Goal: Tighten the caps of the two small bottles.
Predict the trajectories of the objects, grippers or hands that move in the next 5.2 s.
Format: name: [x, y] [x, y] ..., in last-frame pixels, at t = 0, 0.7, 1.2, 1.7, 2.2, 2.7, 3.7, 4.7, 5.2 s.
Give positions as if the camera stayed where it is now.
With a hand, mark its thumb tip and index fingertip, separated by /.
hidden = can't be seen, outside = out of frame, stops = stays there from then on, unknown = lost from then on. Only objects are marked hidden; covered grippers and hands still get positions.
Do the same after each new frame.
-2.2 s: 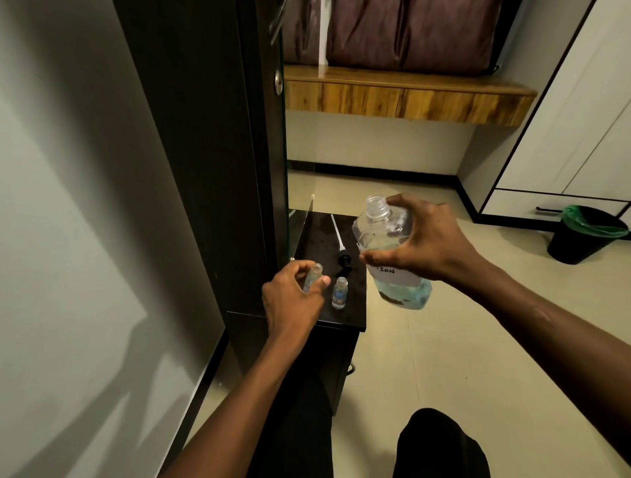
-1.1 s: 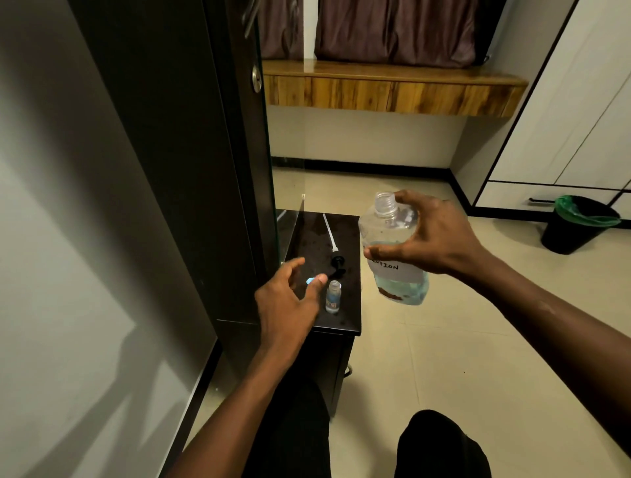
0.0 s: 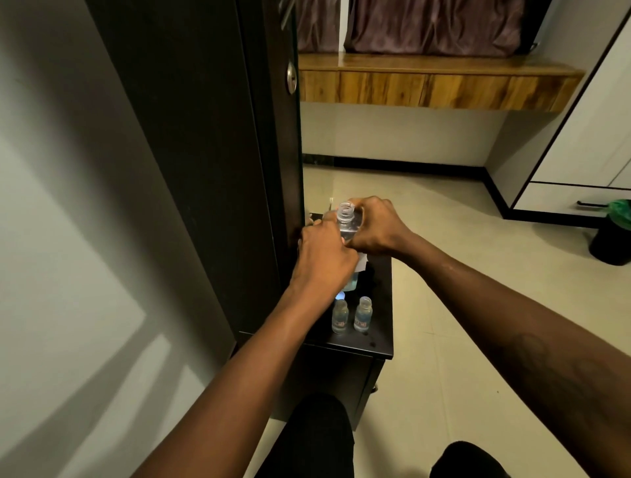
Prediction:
small clear bottle: [339, 315] [339, 315] [338, 316] [328, 319] [327, 312] [374, 307] [369, 299] [353, 298] [331, 294]
small blue cap: [340, 296] [340, 296] [340, 296] [336, 293] [332, 273] [383, 284] [382, 277] [360, 277] [336, 278]
left hand: [341, 245]/[343, 220] [333, 283]/[325, 242] [352, 327]/[331, 298] [344, 321]/[332, 300] [346, 313]/[334, 291] [388, 306]/[381, 300] [390, 299]/[375, 282] [367, 300]/[361, 276] [346, 301]/[344, 283]
right hand: [339, 242]/[340, 228] [334, 250]/[354, 203] [351, 285]/[336, 276] [338, 296]/[335, 290] [343, 277]/[330, 268] [391, 287]/[366, 280] [392, 279]/[368, 262] [357, 281]/[361, 271] [335, 283]/[335, 271]

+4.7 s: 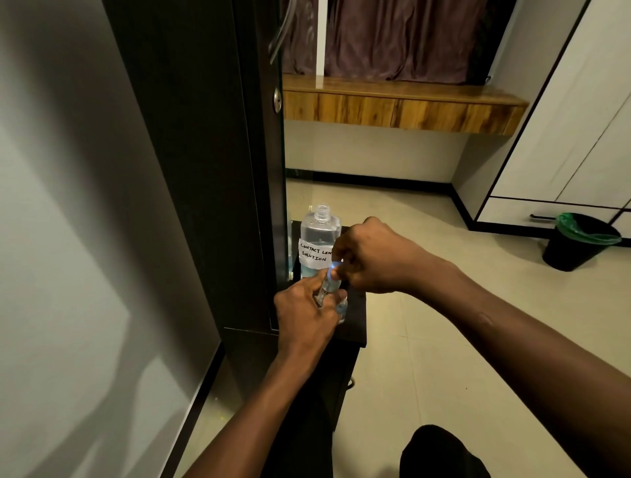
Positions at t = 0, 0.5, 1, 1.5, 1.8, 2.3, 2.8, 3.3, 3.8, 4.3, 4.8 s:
small clear bottle: [328, 287] [310, 287] [308, 299] stops
small clear bottle: [341, 310] [341, 310] [341, 310] [341, 310] [341, 310] [338, 308] [343, 290] stops
small blue cap: [334, 267] [314, 272] [308, 285] stops
small blue cap: hidden hidden hidden hidden hidden hidden [359, 267] [352, 267] [345, 278] [345, 278] [347, 272]
left hand: [341, 288]/[335, 268] [323, 293]/[321, 277] [321, 307]/[317, 293] [329, 317]/[313, 295] [355, 314]/[330, 292] [350, 306]/[335, 288] [358, 290]/[340, 273] stops
right hand: [331, 271]/[336, 263] [313, 276]/[313, 267] [311, 286]/[308, 277] [369, 267]/[352, 266] [369, 284]/[346, 281] [352, 302]/[354, 304] [365, 271]/[354, 260] [363, 267]/[339, 257] [333, 268]/[358, 276] [329, 266]/[339, 264] [341, 268]/[333, 256]

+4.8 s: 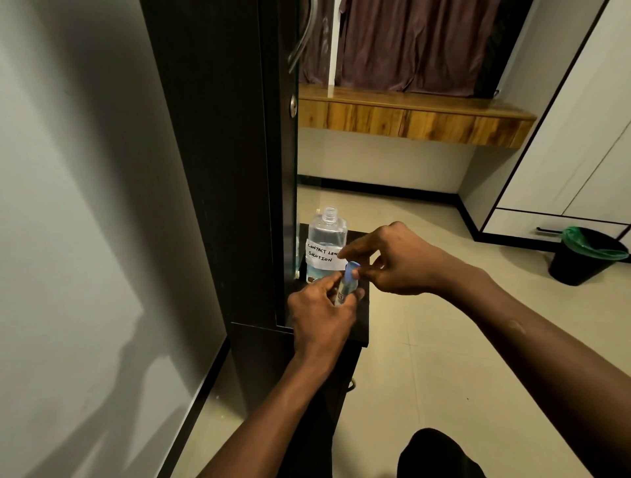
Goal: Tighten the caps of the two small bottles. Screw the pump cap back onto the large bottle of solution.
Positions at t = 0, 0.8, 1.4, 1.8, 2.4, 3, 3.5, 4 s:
large clear labelled solution bottle: [325, 248] [325, 248] [325, 248] [325, 248] [325, 248] [335, 245] [334, 250] [338, 253]
small clear bottle: [346, 287] [344, 289] [333, 298] [329, 306] stops
small blue cap: [352, 270] [349, 273] [338, 283] [332, 292] [332, 285] stops
left hand: [364, 288]/[349, 270] [360, 287]/[349, 275] [347, 301]/[326, 282] [334, 324]/[307, 297] [323, 317]/[308, 295] [346, 236]/[313, 191] [333, 257]/[318, 212] [340, 249]/[321, 221]
right hand: [347, 265]/[340, 254] [351, 278]/[342, 271] [340, 287]/[332, 279] [335, 298]/[327, 288] [339, 295]/[326, 275] [363, 277]/[362, 264] [354, 278]/[350, 276] [352, 280]/[348, 272]

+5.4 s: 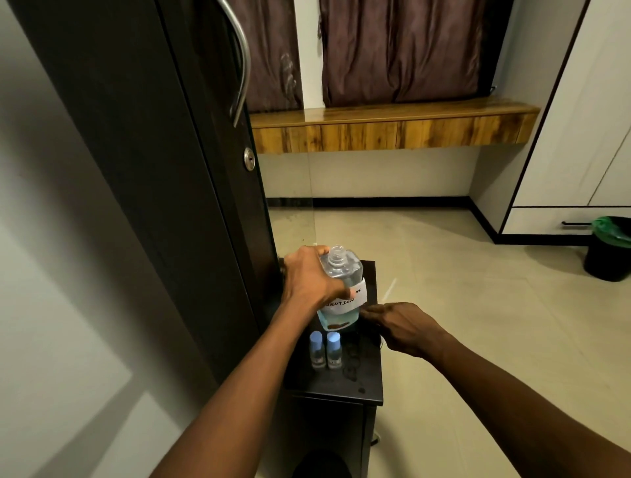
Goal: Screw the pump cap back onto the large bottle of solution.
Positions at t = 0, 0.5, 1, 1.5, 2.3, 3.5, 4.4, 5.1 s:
large clear labelled solution bottle: [341, 290] [370, 264] [426, 300] [429, 319] [430, 307] [425, 294] [418, 286] [411, 277]
black pump cap with white tube: [375, 313] [426, 260] [617, 55] outside [466, 139] [457, 201] [442, 195] [428, 190]
left hand: [353, 292]/[334, 259] [386, 269]/[368, 225] [455, 313]/[431, 260] [463, 338]/[435, 275] [457, 317]/[427, 257] [451, 296]/[428, 247] [439, 286]/[420, 241] [436, 278]/[415, 226]
right hand: [385, 325]/[355, 310] [431, 269]/[427, 253] [594, 63]/[616, 30] outside [464, 159]/[466, 115] [426, 218]/[458, 134] [421, 215]/[434, 141] [424, 206]/[425, 133]

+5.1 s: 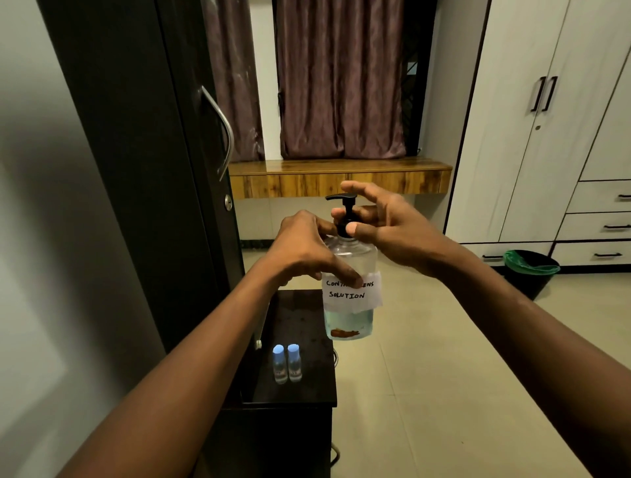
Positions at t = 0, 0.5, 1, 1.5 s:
large clear labelled solution bottle: [349, 288] [338, 286] [315, 286] [292, 304]
black pump cap with white tube: [347, 222] [335, 223] [316, 237] [292, 263]
left hand: [358, 279]/[345, 247] [346, 279]/[333, 251] [323, 282]/[311, 254] [306, 297]/[282, 267]
right hand: [346, 231]/[345, 188] [327, 233]/[324, 191] [299, 219]/[310, 216] [276, 247]/[305, 244]

